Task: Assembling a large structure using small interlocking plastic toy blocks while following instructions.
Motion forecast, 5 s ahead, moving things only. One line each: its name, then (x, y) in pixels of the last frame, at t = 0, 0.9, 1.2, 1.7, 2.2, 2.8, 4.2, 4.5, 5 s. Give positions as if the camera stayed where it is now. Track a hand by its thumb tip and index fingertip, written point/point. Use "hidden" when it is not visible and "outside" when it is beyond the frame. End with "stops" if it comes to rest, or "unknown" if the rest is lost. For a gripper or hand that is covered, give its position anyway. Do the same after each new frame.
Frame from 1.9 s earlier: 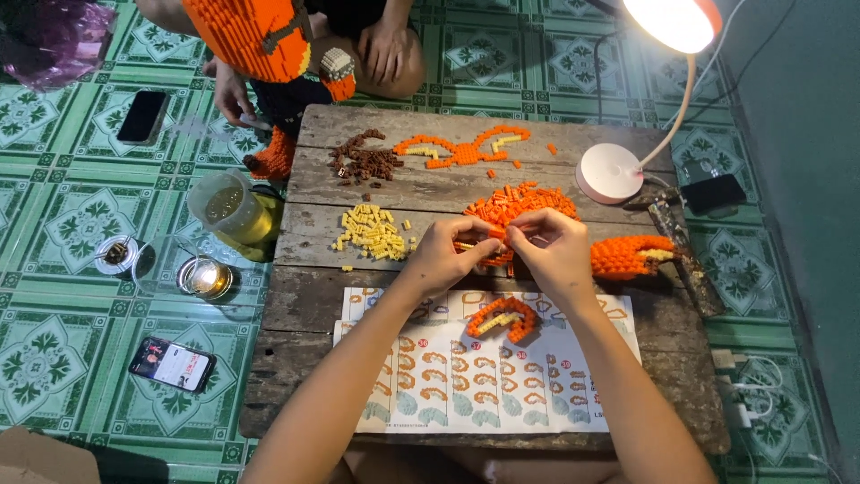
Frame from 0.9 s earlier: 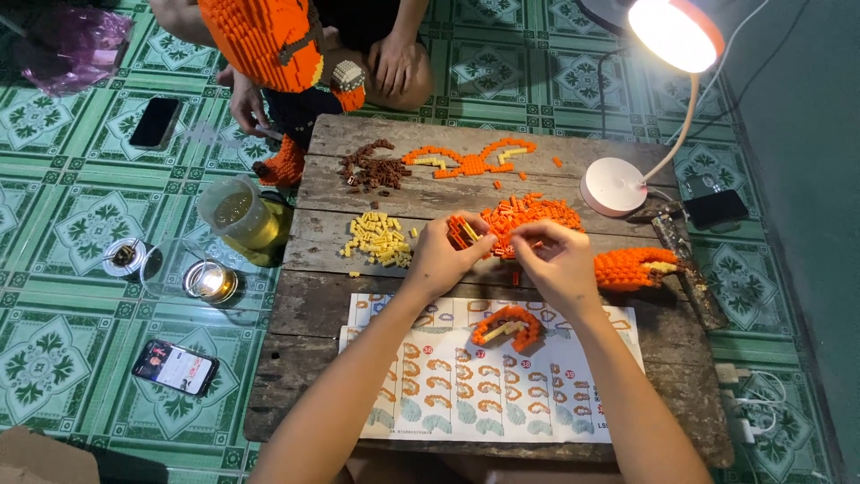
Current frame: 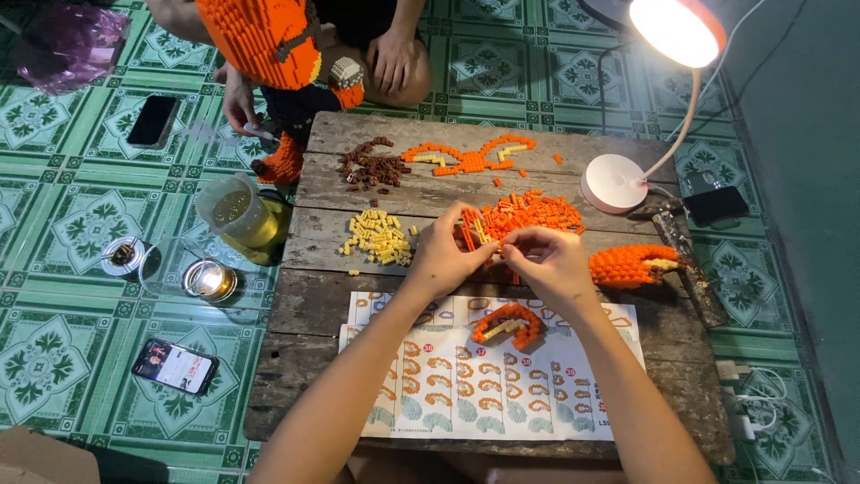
thin orange and yellow block strip: (477, 233) (483, 234) (486, 236) (488, 236) (492, 237) (496, 237) (498, 245) (492, 244) (485, 244)
small yellow brick: hidden hidden hidden hidden hidden (536, 239) (517, 231) (513, 222) hidden
left hand: (492, 245)/(481, 220) (491, 246)/(486, 225) (489, 249)/(489, 227) (494, 241)/(495, 217) (491, 232)/(492, 217) stops
right hand: (499, 250)/(504, 242) (503, 248)/(508, 241) (505, 255)/(510, 247) (507, 248)/(516, 240) (534, 250)/(521, 230) (545, 219)/(530, 224) (514, 237)/(513, 240) (520, 231)/(514, 236) (364, 229)/(370, 227)

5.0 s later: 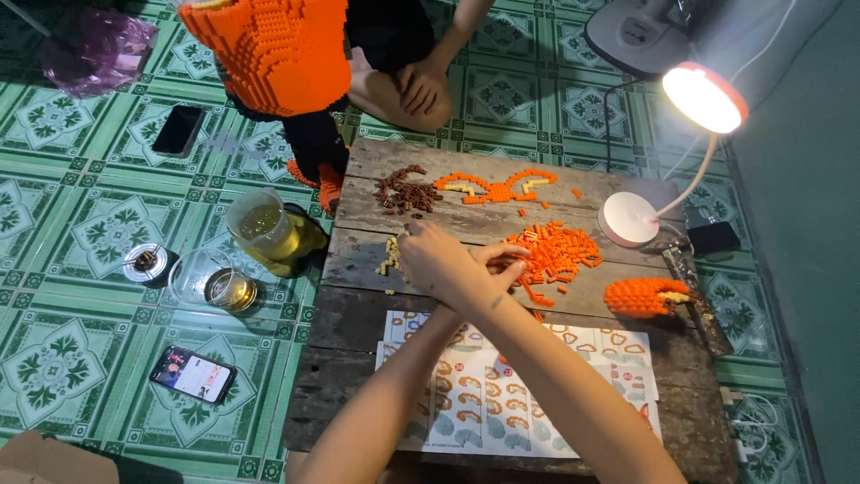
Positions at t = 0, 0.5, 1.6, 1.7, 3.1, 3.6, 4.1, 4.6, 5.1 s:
thin orange and yellow block strip: (517, 276) (505, 260) (516, 269) (527, 267) (526, 268) (513, 267) (507, 266) (521, 261) (517, 266)
right hand: (406, 255)/(411, 253) (417, 263)/(419, 246) (545, 260)/(546, 247) (539, 259)/(537, 251) (537, 261)/(540, 253) (552, 264)/(548, 251) (577, 256)/(572, 260) (543, 260)/(544, 256) (588, 250)/(580, 262)

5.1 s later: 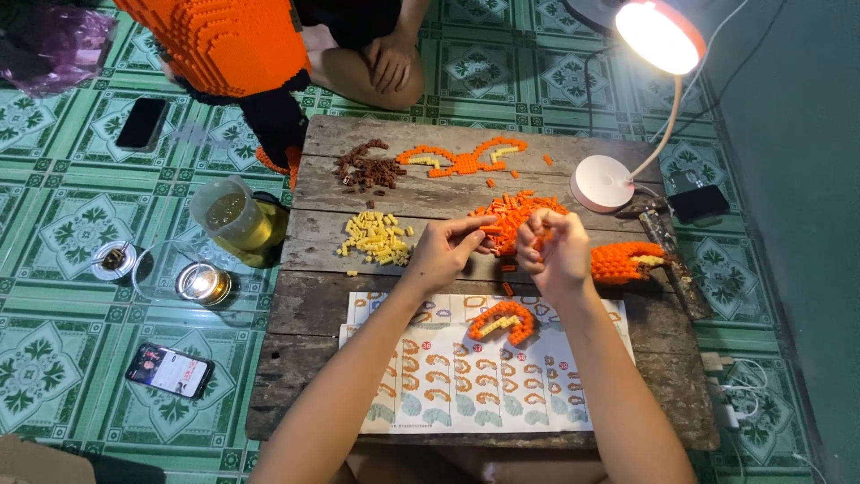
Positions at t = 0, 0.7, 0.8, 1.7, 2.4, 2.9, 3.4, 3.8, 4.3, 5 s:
thin orange and yellow block strip: (477, 235) (475, 233) (474, 232) (477, 235) (487, 234) (493, 233) (489, 236) (526, 231) (534, 227) (519, 241)
horseshoe-shaped orange and yellow block assembly: (501, 320) (501, 320) (501, 320) (501, 320) (501, 320) (501, 320) (501, 320) (501, 320) (520, 323) (481, 248)
left hand: (480, 233)/(495, 218) (479, 228)/(488, 218) (480, 228)/(485, 212) (479, 231)/(485, 219) (480, 232)/(483, 222) (488, 230)/(487, 221) (490, 237)/(493, 232) (507, 274)/(504, 271) (508, 314)/(510, 306) (477, 234)/(473, 225)
right hand: (548, 212)/(541, 226) (525, 217)/(522, 228) (539, 214)/(532, 226) (507, 223)/(507, 228) (494, 237)/(495, 234) (505, 220)/(500, 227) (523, 217)/(525, 216) (518, 219)/(523, 217) (526, 221)/(521, 214) (509, 254)/(498, 225)

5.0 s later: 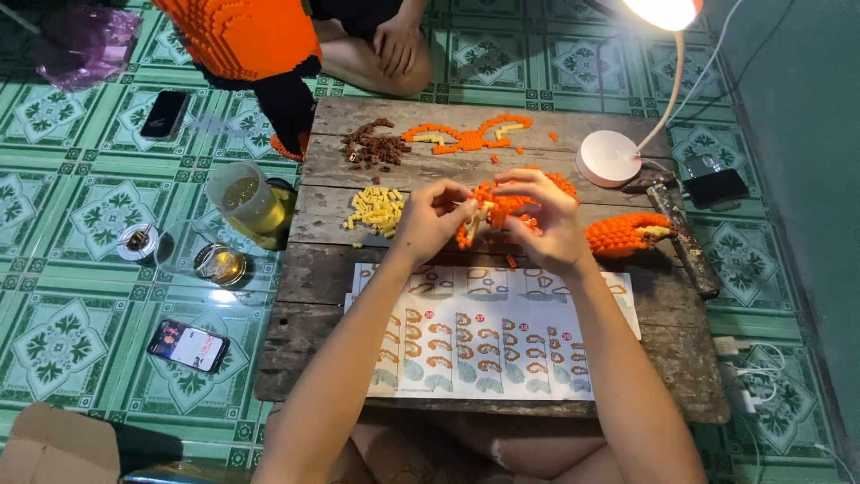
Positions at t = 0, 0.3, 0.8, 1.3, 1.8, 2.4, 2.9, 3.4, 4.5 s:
left hand: (473, 204)/(470, 196) (472, 187)/(475, 186) (482, 206)/(481, 169) (493, 215)/(495, 192) (497, 221)/(501, 197) (495, 218)/(501, 203) (491, 212)/(498, 205) (490, 216)/(501, 200) (487, 208)/(490, 196)
right hand: (500, 218)/(491, 190) (488, 217)/(485, 194) (487, 215)/(493, 194) (491, 210)/(502, 172) (496, 215)/(489, 173) (498, 211)/(479, 180) (502, 212)/(483, 186) (498, 215)/(485, 176) (497, 204)/(489, 176)

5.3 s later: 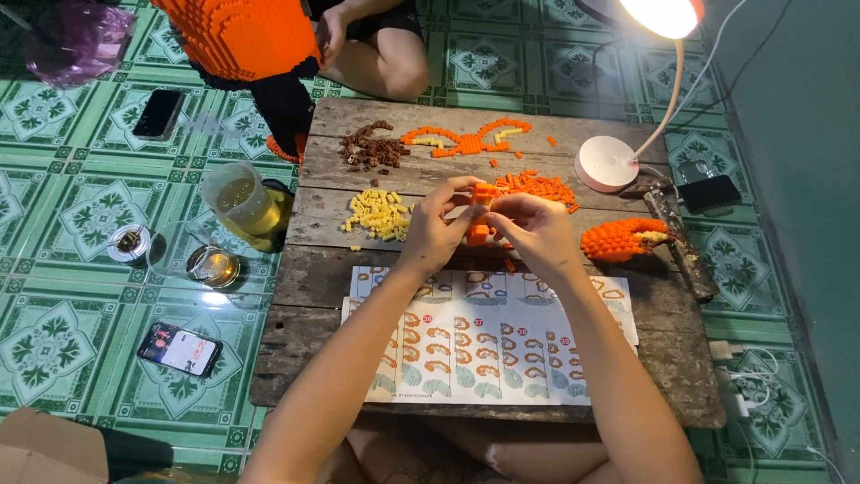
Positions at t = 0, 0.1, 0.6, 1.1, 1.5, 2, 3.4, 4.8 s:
horseshoe-shaped orange and yellow block assembly: (478, 218) (480, 217) (482, 216) (478, 215) (471, 205) (483, 204) (453, 245) (455, 272)
left hand: (487, 206)/(482, 179) (487, 208)/(484, 182) (488, 206)/(486, 180) (484, 200)/(480, 176) (474, 189)/(470, 169) (494, 221)/(478, 166) (465, 219)/(474, 228) (481, 201)/(476, 190)
right hand: (488, 215)/(490, 204) (485, 221)/(490, 205) (482, 224)/(498, 217) (487, 221)/(501, 215) (475, 241)/(483, 188) (490, 238)/(493, 186) (508, 208)/(504, 187) (488, 213)/(493, 193)

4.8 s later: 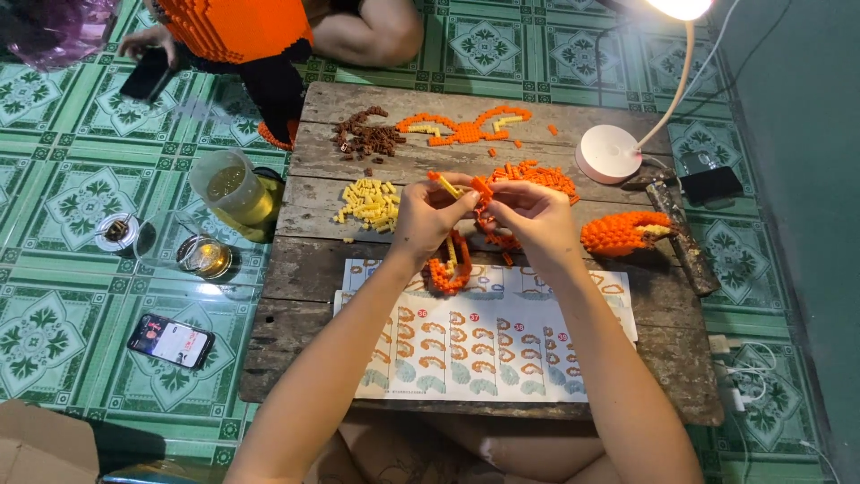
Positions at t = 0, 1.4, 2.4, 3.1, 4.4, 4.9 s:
right hand: (485, 205)/(491, 184) (497, 194)/(500, 183) (506, 192)/(518, 192) (503, 191)/(501, 183) (491, 198)/(489, 189) (488, 202)/(485, 193)

